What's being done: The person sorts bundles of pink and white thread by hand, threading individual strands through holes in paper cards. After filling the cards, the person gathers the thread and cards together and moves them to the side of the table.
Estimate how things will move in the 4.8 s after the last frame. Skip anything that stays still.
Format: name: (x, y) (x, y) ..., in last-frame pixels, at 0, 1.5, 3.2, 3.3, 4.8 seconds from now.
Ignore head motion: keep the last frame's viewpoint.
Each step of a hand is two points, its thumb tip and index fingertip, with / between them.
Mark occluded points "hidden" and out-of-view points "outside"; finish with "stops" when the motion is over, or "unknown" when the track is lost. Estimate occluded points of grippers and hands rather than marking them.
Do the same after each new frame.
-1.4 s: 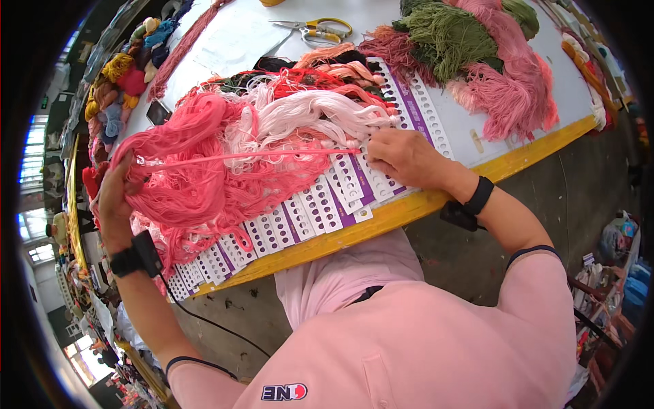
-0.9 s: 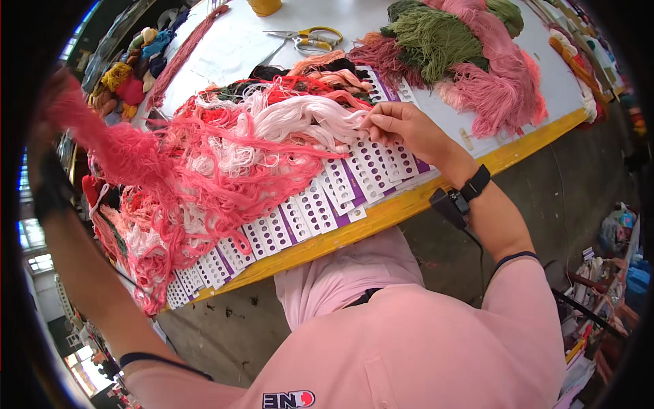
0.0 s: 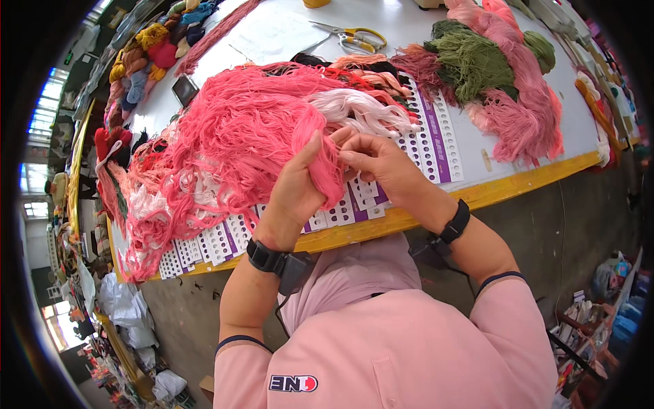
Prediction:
large bundle of bright pink thread: (250, 133) (254, 134) (222, 123) (222, 121) (266, 130)
small bunch of pink strands: hidden hidden (460, 113) (472, 117) (500, 164)
left hand: (315, 132)/(348, 132) (313, 139)/(341, 134) (129, 140)/(141, 121) (118, 145)/(128, 129) (381, 154)/(381, 156)
right hand: (343, 158)/(341, 161) (335, 168)/(333, 168) (538, 126)/(534, 124) (557, 130)/(556, 132) (401, 146)/(397, 141)

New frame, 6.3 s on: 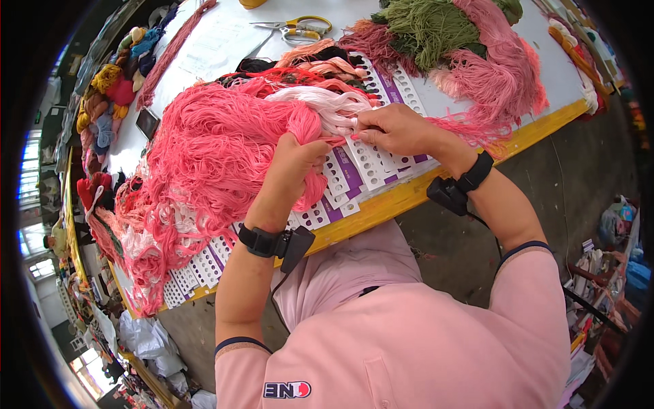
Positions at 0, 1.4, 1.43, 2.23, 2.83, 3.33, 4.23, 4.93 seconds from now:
large bundle of bright pink thread: (227, 145) (231, 145) (234, 142) (159, 172) (210, 161) stops
small bunch of pink strands: (465, 131) (355, 125) (359, 127) (255, 149) hidden hidden hidden hidden
left hand: (331, 142)/(331, 142) (352, 140)/(358, 139) (361, 146)/(366, 144) (97, 164)/(100, 168) (275, 137)/(305, 119) (275, 148)/(294, 129) (299, 165)/(293, 138) (298, 171)/(292, 139)
right hand: (362, 139)/(365, 137) (369, 121)/(373, 128) (367, 118)/(372, 130) (357, 125)/(366, 132) (307, 156)/(307, 161) (308, 164)/(308, 166) (325, 148)/(324, 157) (331, 142)/(328, 151)

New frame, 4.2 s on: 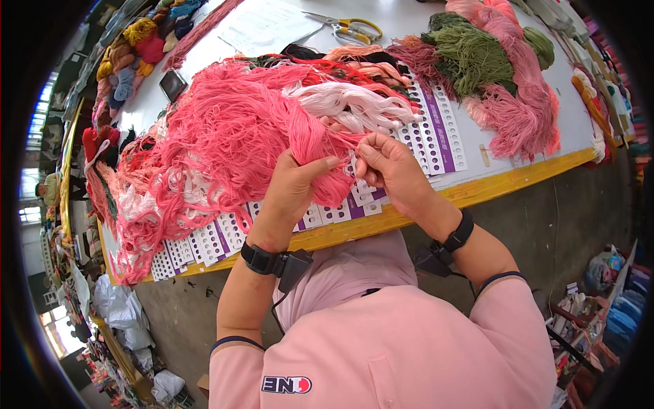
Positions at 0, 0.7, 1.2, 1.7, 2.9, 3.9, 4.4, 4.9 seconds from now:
large bundle of bright pink thread: (243, 129) (244, 129) (244, 130) (244, 131) (248, 128) (241, 126) (198, 130) (266, 121)
small bunch of pink strands: hidden hidden hidden hidden hidden (352, 148) (504, 133) (503, 152)
left hand: (336, 156)/(333, 130) (334, 162)/(331, 130) (337, 163)/(329, 120) (317, 143)/(325, 121) (308, 135)/(335, 122) (284, 151)/(304, 149) (100, 160)/(98, 156) (389, 122)/(392, 124)
right hand: (362, 146)/(360, 154) (369, 142)/(364, 150) (348, 172)/(349, 163) (347, 171)/(347, 167) (349, 145)/(345, 144) (380, 157)/(380, 159) (596, 142)/(599, 147) (417, 126)/(418, 132)

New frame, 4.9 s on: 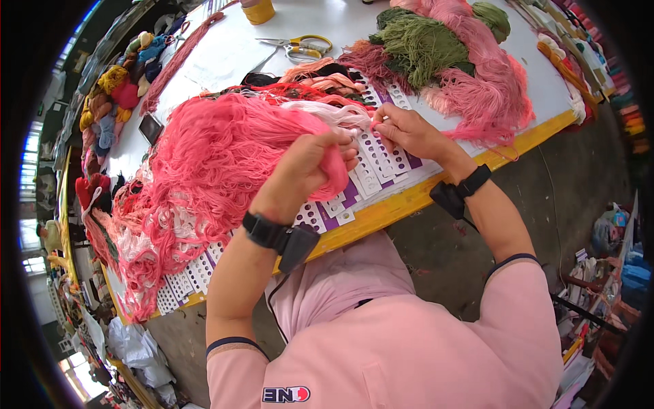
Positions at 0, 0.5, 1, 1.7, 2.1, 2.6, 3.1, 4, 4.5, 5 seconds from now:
large bundle of bright pink thread: (233, 151) (236, 148) (234, 148) (235, 145) (243, 144) (239, 144) (237, 147) (200, 136) (213, 156) (214, 158)
small bunch of pink strands: (470, 135) (474, 137) (475, 137) (468, 140) (367, 131) (300, 157) (297, 154) (296, 141) hidden hidden
left hand: (346, 130)/(352, 131) (363, 141)/(359, 140) (357, 143)/(356, 144) (348, 139)/(350, 139) (365, 146)/(367, 146) (242, 155)/(250, 151) (210, 145)/(213, 153) (207, 97)/(233, 99) (271, 152)/(304, 146) (282, 158)/(301, 150)
right hand: (378, 128)/(381, 133) (372, 127)/(373, 132) (374, 135)/(376, 134) (373, 141)/(378, 136) (370, 120)/(374, 134) (366, 140)/(373, 147) (355, 134)/(368, 146) (371, 130)/(373, 134) (303, 164)/(303, 168) (320, 162)/(319, 171)

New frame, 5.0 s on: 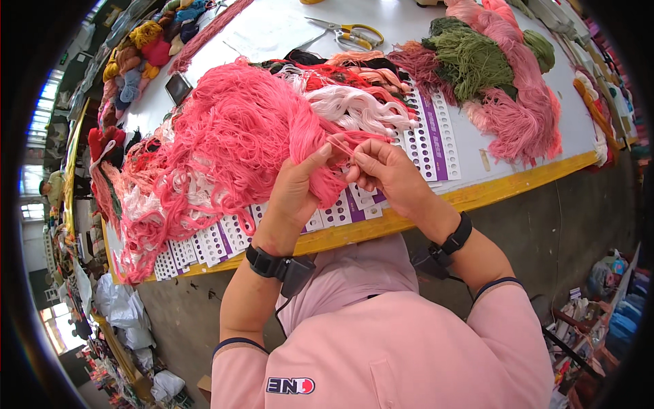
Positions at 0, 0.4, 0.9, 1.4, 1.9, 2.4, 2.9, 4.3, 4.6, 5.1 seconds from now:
large bundle of bright pink thread: (247, 129) (250, 130) (250, 129) (252, 130) (253, 130) (251, 131) (250, 123) (279, 113) (276, 115) (274, 120)
small bunch of pink strands: hidden hidden hidden hidden hidden hidden (356, 144) (506, 171) (403, 124) (408, 132)
left hand: (320, 142)/(339, 138) (319, 139)/(346, 134) (310, 140)/(340, 137) (308, 137)/(338, 134) (302, 135)/(334, 131) (305, 135)/(340, 132) (220, 126)/(256, 110) (408, 143)/(404, 143) (407, 136)/(407, 139) (406, 134)/(408, 134)
right hand: (358, 154)/(355, 162) (340, 175)/(341, 174) (349, 171)/(346, 173) (355, 163)/(350, 168) (349, 162)/(345, 165) (337, 173)/(334, 170) (385, 163)/(381, 165) (417, 135)/(416, 135) (413, 137)/(413, 130) (415, 132)/(416, 126)

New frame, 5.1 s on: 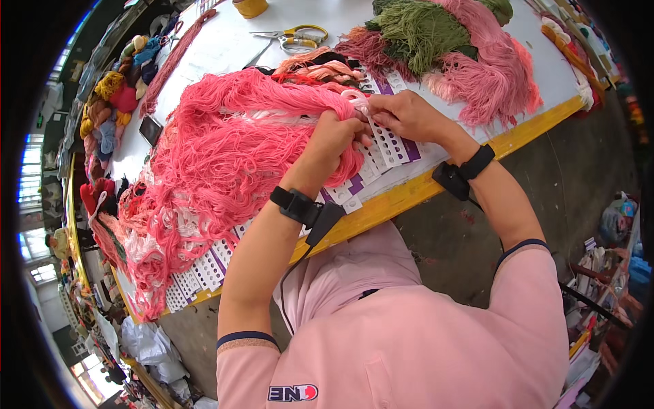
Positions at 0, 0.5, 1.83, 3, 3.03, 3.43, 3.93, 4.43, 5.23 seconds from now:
large bundle of bright pink thread: (235, 143) (236, 142) (244, 137) (201, 154) (209, 153) (207, 162) (204, 162) (205, 161) (211, 159)
small bunch of pink strands: (368, 121) (396, 126) (419, 145) (325, 131) stops
left hand: (367, 123)/(370, 122) (351, 127)/(351, 130) (376, 129)/(377, 128) (237, 127)/(266, 120) (270, 126)/(301, 122) (267, 150)/(301, 140) (286, 165)/(289, 146) (287, 167)/(289, 146) (275, 154)/(298, 140)
right hand: (376, 118)/(376, 113) (379, 125)/(380, 115) (375, 104)/(381, 119) (352, 124)/(355, 126) (347, 125)/(350, 126) (299, 161)/(302, 167) (312, 155)/(311, 164) (310, 162)/(311, 171) (301, 180)/(303, 178)

